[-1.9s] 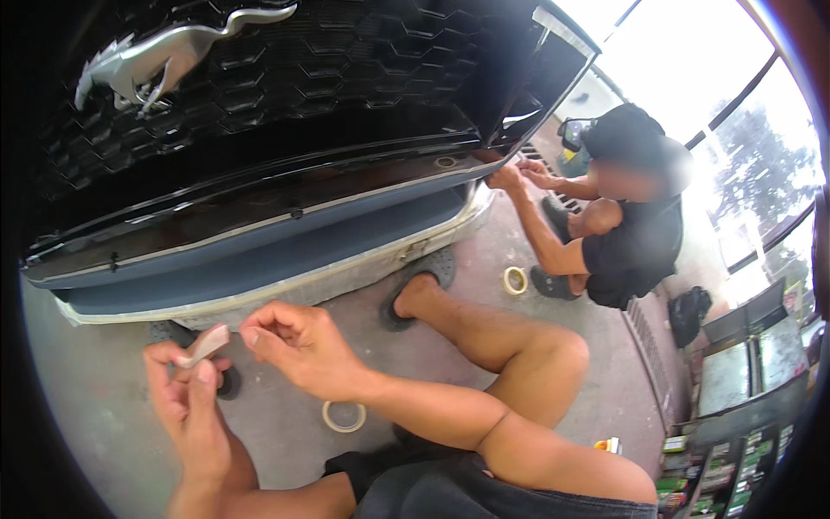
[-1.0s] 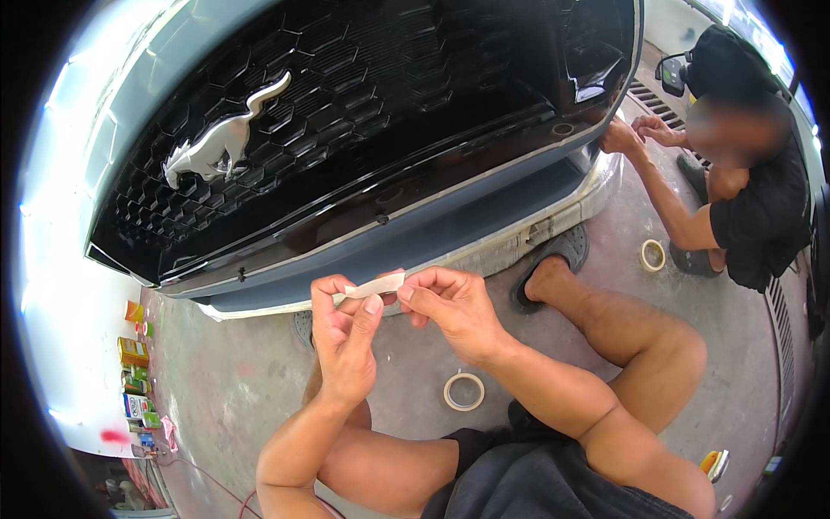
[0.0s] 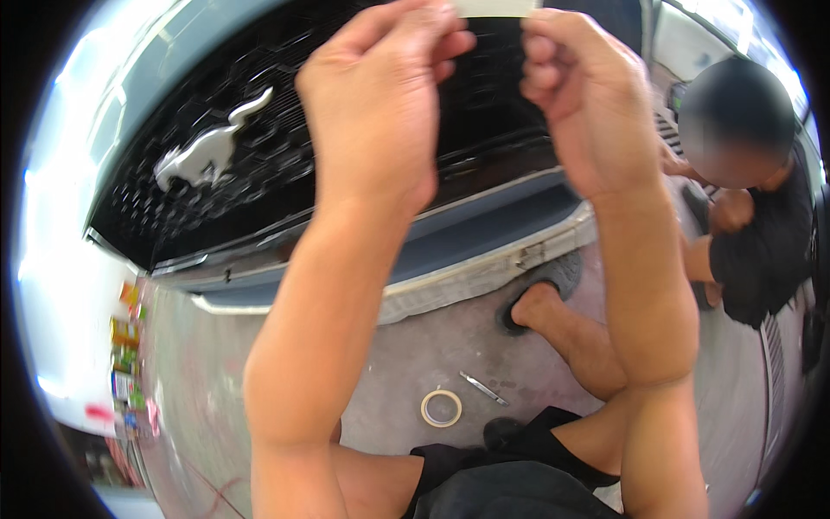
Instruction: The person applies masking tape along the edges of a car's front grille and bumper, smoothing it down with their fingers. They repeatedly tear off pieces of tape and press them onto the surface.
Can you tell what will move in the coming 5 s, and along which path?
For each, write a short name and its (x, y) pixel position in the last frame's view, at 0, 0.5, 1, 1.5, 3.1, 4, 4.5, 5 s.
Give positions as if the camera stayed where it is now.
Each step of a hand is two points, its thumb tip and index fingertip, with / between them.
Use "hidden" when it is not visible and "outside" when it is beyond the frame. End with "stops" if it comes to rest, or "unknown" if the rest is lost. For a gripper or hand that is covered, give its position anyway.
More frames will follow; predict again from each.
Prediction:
short strip of masking tape: (494, 6) outside hidden hidden outside outside outside (349, 145)
left hand: outside outside outside outside outside outside outside (314, 151)/(266, 149)
right hand: (563, 15)/(545, 25) (556, 6)/(546, 15) outside/(561, 11) outside/(563, 10) outside/(551, 0) outside/(538, 5) outside/(522, 1) outside

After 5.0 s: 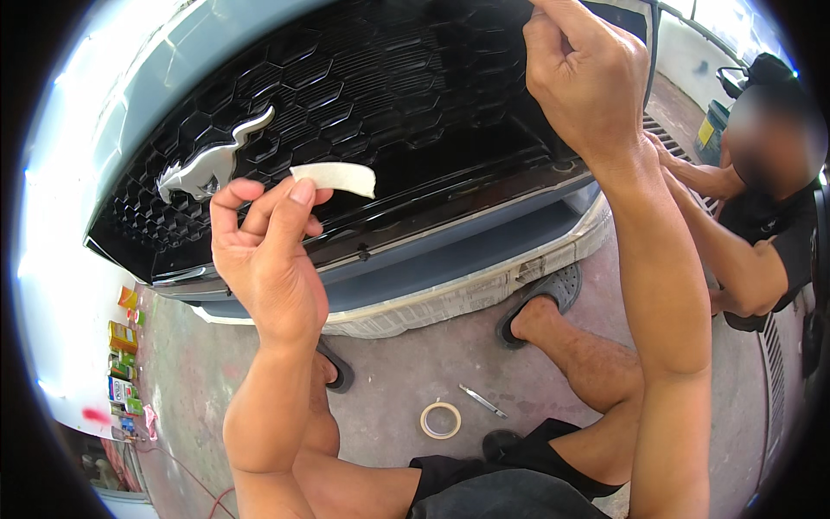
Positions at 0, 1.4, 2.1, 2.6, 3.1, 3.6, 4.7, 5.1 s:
short strip of masking tape: (335, 176) (320, 319) (315, 321) (307, 324) (306, 324) (307, 325) (315, 270) (450, 42)
left hand: (300, 185)/(255, 182) (302, 318)/(274, 310) (295, 322)/(270, 313) (288, 325)/(261, 316) (287, 324)/(262, 316) (287, 326)/(261, 317) (269, 285)/(247, 272) (399, 52)/(353, 54)
right hand: (547, 11)/outside (558, 15)/outside (570, 4)/outside (587, 22)/outside outside (588, 5)/outside (561, 119)/(543, 100) (502, 66)/(474, 66)

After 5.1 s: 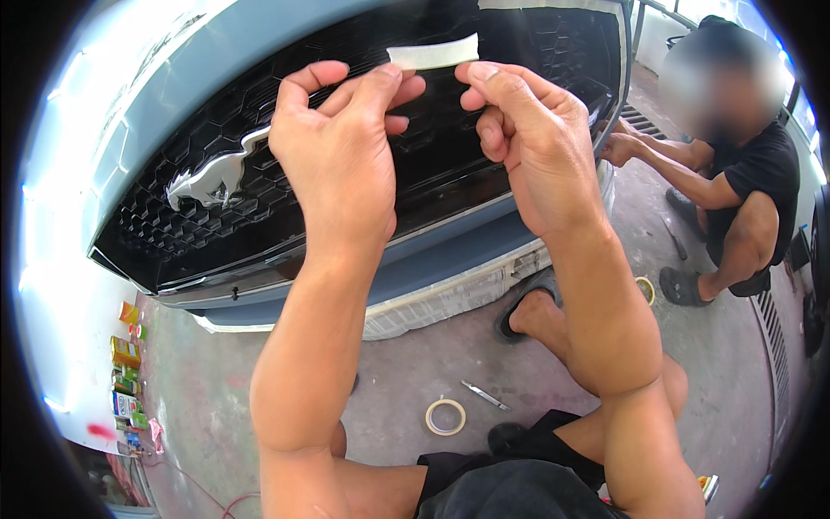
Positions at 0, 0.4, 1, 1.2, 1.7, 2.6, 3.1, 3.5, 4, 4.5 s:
short strip of masking tape: (433, 54) (457, 22) (448, 10) (455, 12) (449, 8) (450, 6) (442, 7) stops
left hand: (389, 66)/(348, 68) (421, 24)/(370, 28) (418, 16)/(386, 24) (424, 17)/(382, 30) (413, 19)/(381, 28) (416, 17)/(368, 31) (414, 16)/(369, 27) (416, 17)/(375, 30) (406, 15)/(399, 16) (403, 13)/(397, 14)
right hand: (479, 73)/(456, 74) (494, 33)/(478, 45) (494, 17)/(484, 28) (492, 22)/(484, 38) (491, 13)/(491, 37) (491, 14)/(475, 27) (491, 12)/(485, 24) stops

